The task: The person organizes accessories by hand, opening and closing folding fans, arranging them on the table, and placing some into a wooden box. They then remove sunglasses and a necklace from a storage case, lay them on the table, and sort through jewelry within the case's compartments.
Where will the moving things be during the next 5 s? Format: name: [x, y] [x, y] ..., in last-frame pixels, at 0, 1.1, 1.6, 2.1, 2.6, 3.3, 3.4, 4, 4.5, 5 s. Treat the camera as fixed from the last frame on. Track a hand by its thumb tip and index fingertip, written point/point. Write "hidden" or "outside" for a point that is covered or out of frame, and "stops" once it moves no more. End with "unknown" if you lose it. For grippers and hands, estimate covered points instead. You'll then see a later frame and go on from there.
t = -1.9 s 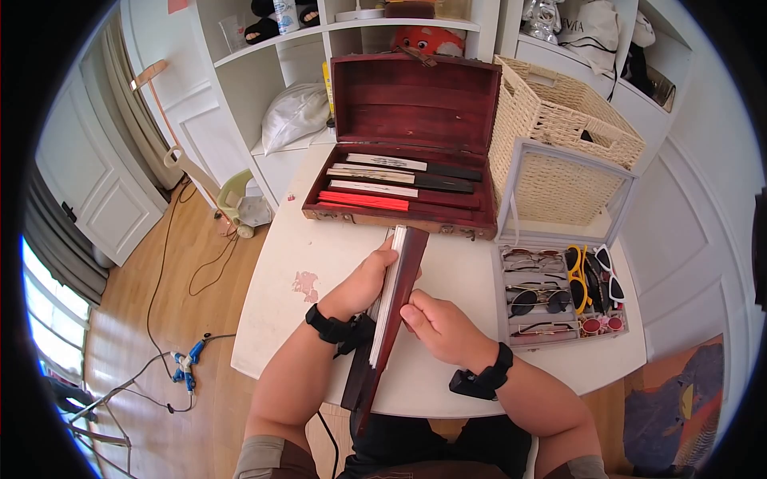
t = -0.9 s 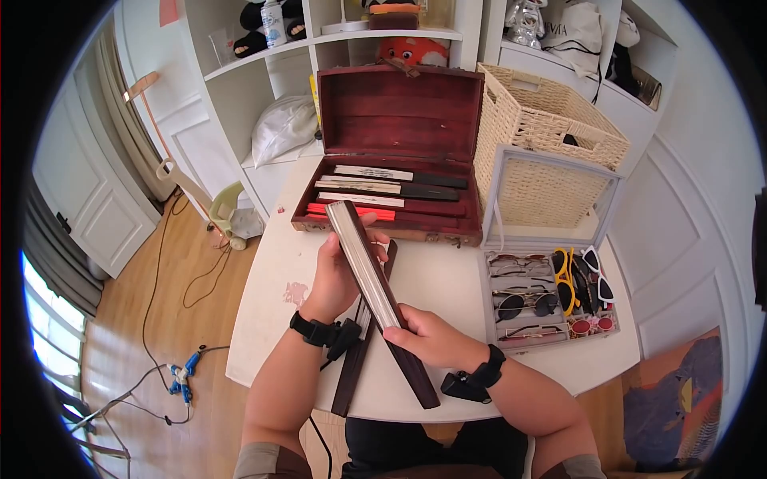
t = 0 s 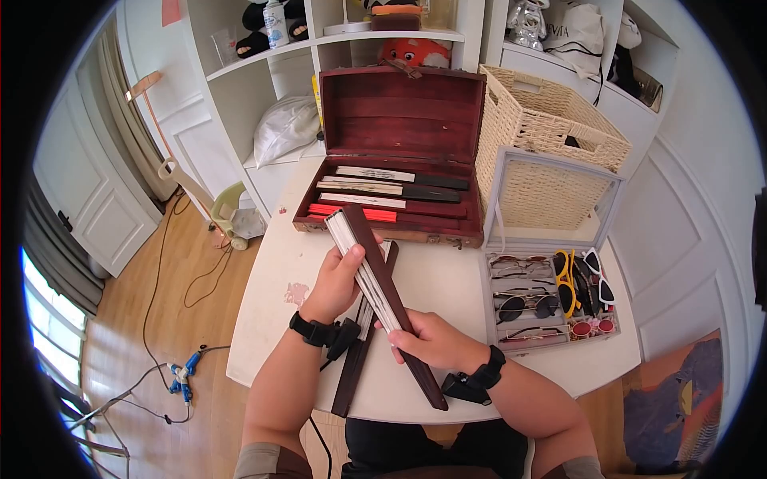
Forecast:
dark brown and white folding fan: [383, 302] [356, 281] [356, 273] [348, 277] [338, 284] [347, 284] stops
left hand: [356, 242]/[375, 238] [298, 222]/[324, 225] [312, 225]/[337, 228] [273, 221]/[313, 222] [257, 224]/[291, 213] [278, 222]/[291, 208] [279, 224]/[291, 208] [271, 218]/[293, 217] [269, 218]/[295, 219] [270, 220]/[301, 219]
right hand: [391, 334]/[376, 328] [392, 323]/[390, 334] [393, 319]/[387, 328] [388, 332]/[388, 338] [389, 340]/[377, 310] [391, 332]/[392, 291] [390, 333]/[392, 301] [390, 330]/[397, 309] [388, 329]/[397, 310] [389, 333]/[391, 321]

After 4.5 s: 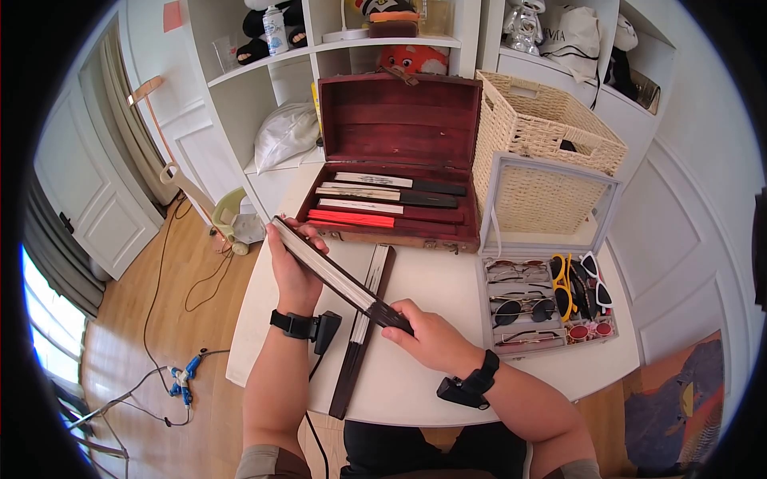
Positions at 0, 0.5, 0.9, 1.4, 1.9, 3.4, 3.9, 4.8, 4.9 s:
dark brown and white folding fan: [345, 283] [344, 284] [342, 267] [341, 264] [340, 263] [339, 260] [336, 264] [353, 241] [362, 214]
left hand: [268, 224]/[293, 225] [269, 225]/[299, 224] [288, 222]/[313, 221] [286, 225]/[315, 228] [284, 225]/[317, 228] [307, 231]/[310, 216] [284, 225]/[314, 226] [274, 224]/[306, 222] [281, 222]/[306, 230]
right hand: [384, 333]/[393, 314] [385, 336]/[387, 325] [397, 312]/[387, 304] [399, 310]/[395, 321] [400, 309]/[392, 316] [392, 320]/[383, 302] [387, 329]/[375, 303] [398, 317]/[392, 287] [403, 306]/[399, 271]

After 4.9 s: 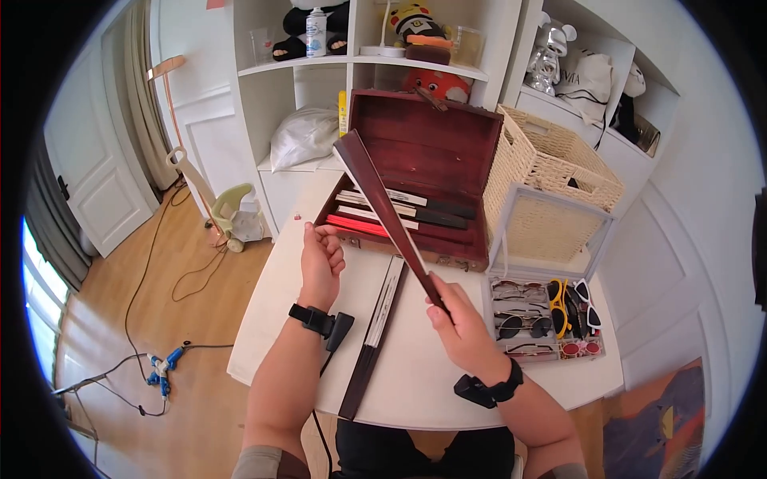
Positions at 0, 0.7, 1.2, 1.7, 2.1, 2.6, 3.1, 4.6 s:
dark brown and white folding fan: [393, 224] [402, 194] [410, 194] stops
dark brown and white folding fan with calligraphy: [376, 334] [376, 334] [376, 334] [376, 334] [376, 334] [375, 338] [371, 331] [383, 277]
left hand: [308, 221]/[332, 232] [326, 223]/[342, 245] [336, 227]/[347, 249] [356, 238]/[359, 255] [379, 257]/[380, 268] [404, 310]/[389, 264] [397, 303]/[391, 260] [348, 231]/[361, 237]
right hand: [429, 311]/[426, 279] [435, 213]/[429, 193] [448, 204]/[443, 197] [447, 199]/[444, 197] [412, 243]/[418, 238] [432, 337]/[435, 328] [426, 342]/[430, 337] [420, 341]/[420, 336]

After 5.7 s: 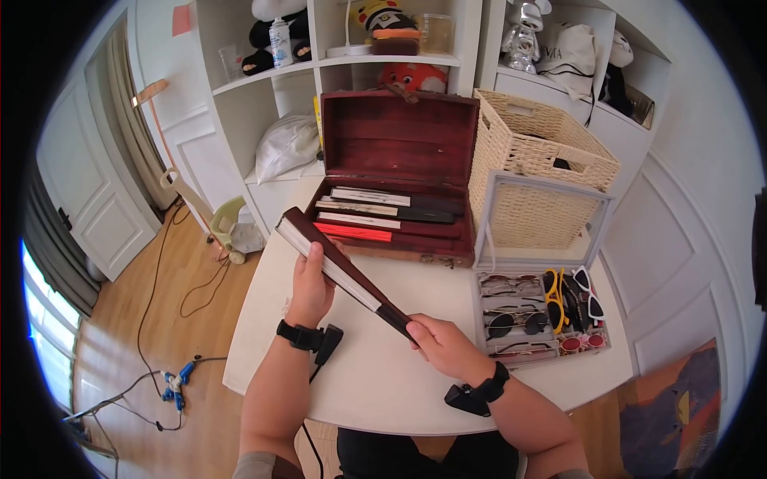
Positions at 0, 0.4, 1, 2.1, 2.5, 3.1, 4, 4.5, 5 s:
dark brown and white folding fan with calligraphy: [352, 278] [354, 278] [353, 272] [357, 258] [377, 261] [367, 259] [375, 246] [379, 239] [356, 258]
left hand: [313, 240]/[331, 244] [315, 240]/[332, 244] [314, 243]/[324, 238] [337, 257]/[340, 240] [323, 250]/[344, 251] [340, 256]/[343, 236] [338, 267]/[346, 238] [327, 264]/[340, 233] [334, 264]/[342, 235]
right hand: [410, 327]/[403, 333] [413, 321]/[406, 333] [414, 319]/[408, 332] [410, 324]/[406, 315] [413, 327]/[397, 317] [415, 321]/[399, 318] [433, 305]/[420, 306] [427, 309]/[422, 305] [401, 339]/[399, 328]

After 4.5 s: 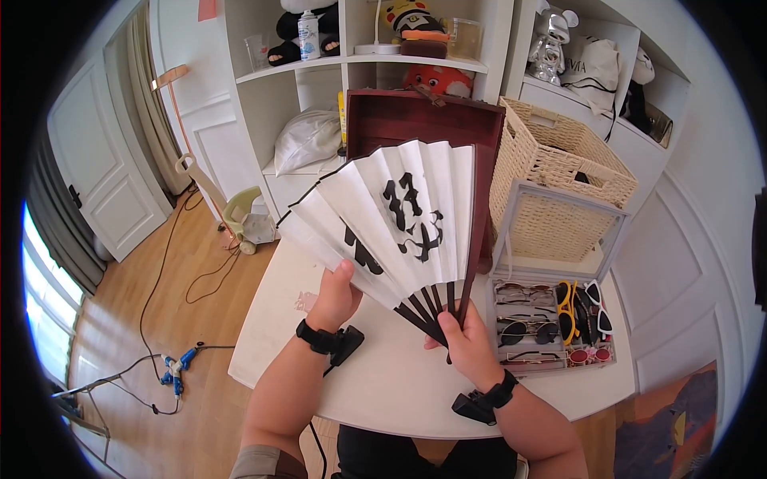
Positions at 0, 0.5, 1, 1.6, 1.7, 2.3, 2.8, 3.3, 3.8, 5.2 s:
dark brown and white folding fan with calligraphy: [401, 239] [377, 257] [373, 267] [375, 263] [373, 264] [367, 271] [366, 273] [369, 282] stops
left hand: [348, 261]/[361, 231] [356, 261]/[364, 233] [348, 255]/[358, 237] [346, 245]/[359, 229] [342, 242]/[362, 232] [331, 244]/[365, 243] [332, 241]/[365, 237] [335, 249]/[362, 250] [318, 242]/[350, 249] [334, 238]/[354, 225]
right hand: [444, 312]/[439, 308] [415, 341]/[414, 330] [411, 349]/[409, 328] [414, 342]/[410, 313] [413, 342]/[408, 313] [411, 346]/[405, 309] [411, 348]/[407, 309] [411, 350]/[404, 330] [416, 346]/[405, 328] [415, 346]/[417, 308]

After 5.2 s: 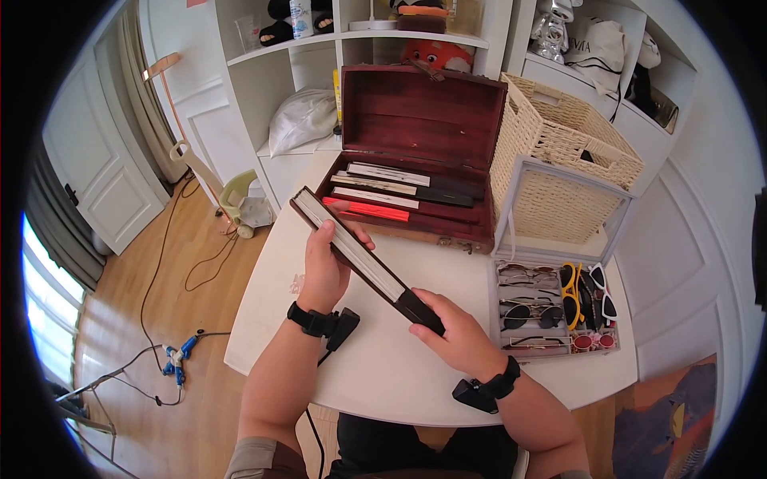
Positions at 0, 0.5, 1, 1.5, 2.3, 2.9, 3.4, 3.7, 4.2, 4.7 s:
dark brown and white folding fan with calligraphy: [368, 263] [402, 231] [389, 204] [376, 190] [365, 296] [368, 200] [376, 184] [390, 195] [397, 203] [397, 206]
left hand: [327, 217]/[349, 203] [319, 211]/[329, 217] [319, 217]/[323, 219] [322, 214]/[332, 219] [384, 262]/[390, 269] [348, 175]/[335, 174] [368, 167]/[352, 157] [377, 176]/[359, 163] [386, 186]/[363, 182] [372, 200]/[357, 190]
right hand: [414, 330]/[416, 290] [441, 303]/[451, 268] [432, 223]/[428, 199] [422, 218]/[420, 193] unknown

